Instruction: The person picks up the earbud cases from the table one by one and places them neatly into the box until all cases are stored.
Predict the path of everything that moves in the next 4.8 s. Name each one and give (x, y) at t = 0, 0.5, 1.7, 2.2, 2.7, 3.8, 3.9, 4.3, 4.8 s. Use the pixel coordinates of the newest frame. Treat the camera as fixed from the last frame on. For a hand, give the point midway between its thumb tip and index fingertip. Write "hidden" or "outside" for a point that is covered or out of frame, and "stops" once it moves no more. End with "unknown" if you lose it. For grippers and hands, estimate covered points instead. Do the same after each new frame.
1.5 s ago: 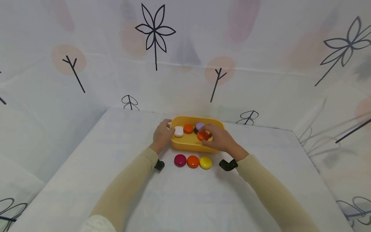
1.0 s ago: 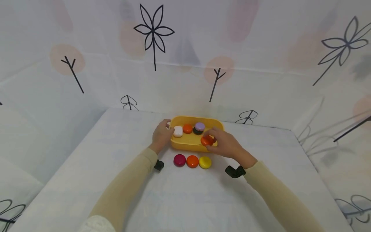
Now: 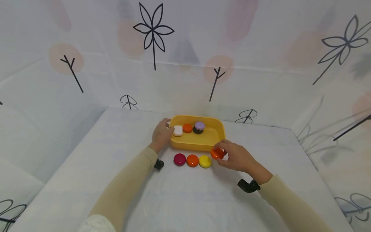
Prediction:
round orange earbud case: (217, 153) (218, 159) stops
right hand: (221, 157) (221, 162) (220, 161) (220, 152) (216, 139) (206, 126) (206, 126) stops

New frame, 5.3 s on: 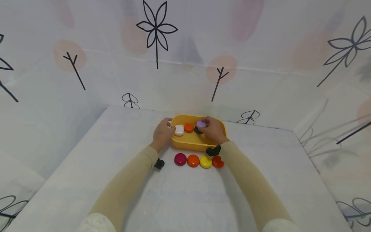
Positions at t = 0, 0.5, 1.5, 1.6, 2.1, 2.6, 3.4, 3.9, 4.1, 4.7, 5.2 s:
round lavender earbud case: (201, 124) (202, 123) (198, 133) (196, 136) (187, 153) (182, 167) (181, 173) stops
right hand: (205, 125) (207, 123) (203, 136) (201, 138) (192, 155) (186, 169) (185, 176) (185, 175) (185, 175) (186, 167) (193, 150)

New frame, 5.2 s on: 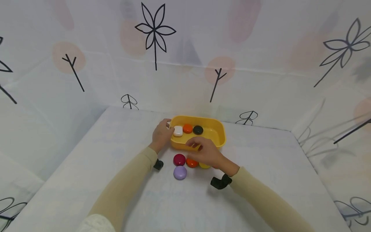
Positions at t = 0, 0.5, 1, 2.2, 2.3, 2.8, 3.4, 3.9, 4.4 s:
right hand: (192, 151) (199, 136) (200, 129) (201, 129) (201, 129) (202, 129) (203, 128) (202, 130) (204, 132)

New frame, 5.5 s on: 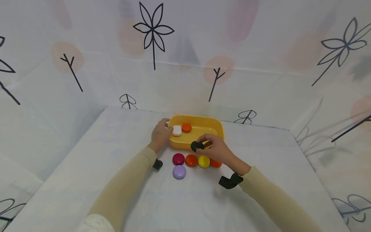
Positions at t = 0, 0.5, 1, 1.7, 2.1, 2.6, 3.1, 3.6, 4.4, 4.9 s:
round black earbud case: (197, 146) (194, 164) (193, 172) stops
right hand: (202, 148) (199, 166) (198, 175) (197, 176) (196, 171) (196, 155) (197, 144) (195, 135) (191, 127) (189, 126)

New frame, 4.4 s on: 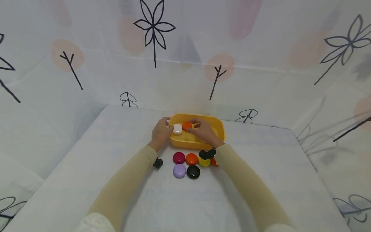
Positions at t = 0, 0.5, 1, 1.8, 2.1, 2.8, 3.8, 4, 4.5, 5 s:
round orange earbud case: (187, 126) (187, 126) (187, 127) (186, 126) (186, 126) (187, 126) (192, 126) (194, 128) (197, 132) (201, 141)
right hand: (192, 126) (190, 125) (191, 126) (191, 128) (191, 128) (190, 127) (196, 127) (198, 130) (202, 134) (207, 143)

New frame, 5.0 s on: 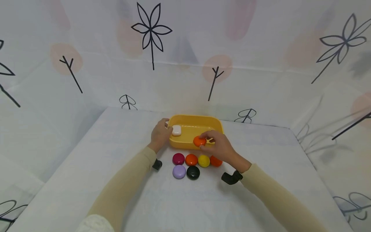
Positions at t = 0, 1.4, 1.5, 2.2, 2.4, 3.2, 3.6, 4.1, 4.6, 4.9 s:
round orange earbud case: (199, 141) (206, 171) stops
right hand: (205, 143) (212, 175) (212, 176) (211, 176) (211, 176) (210, 165) (205, 153) (196, 140) (189, 134) (187, 131)

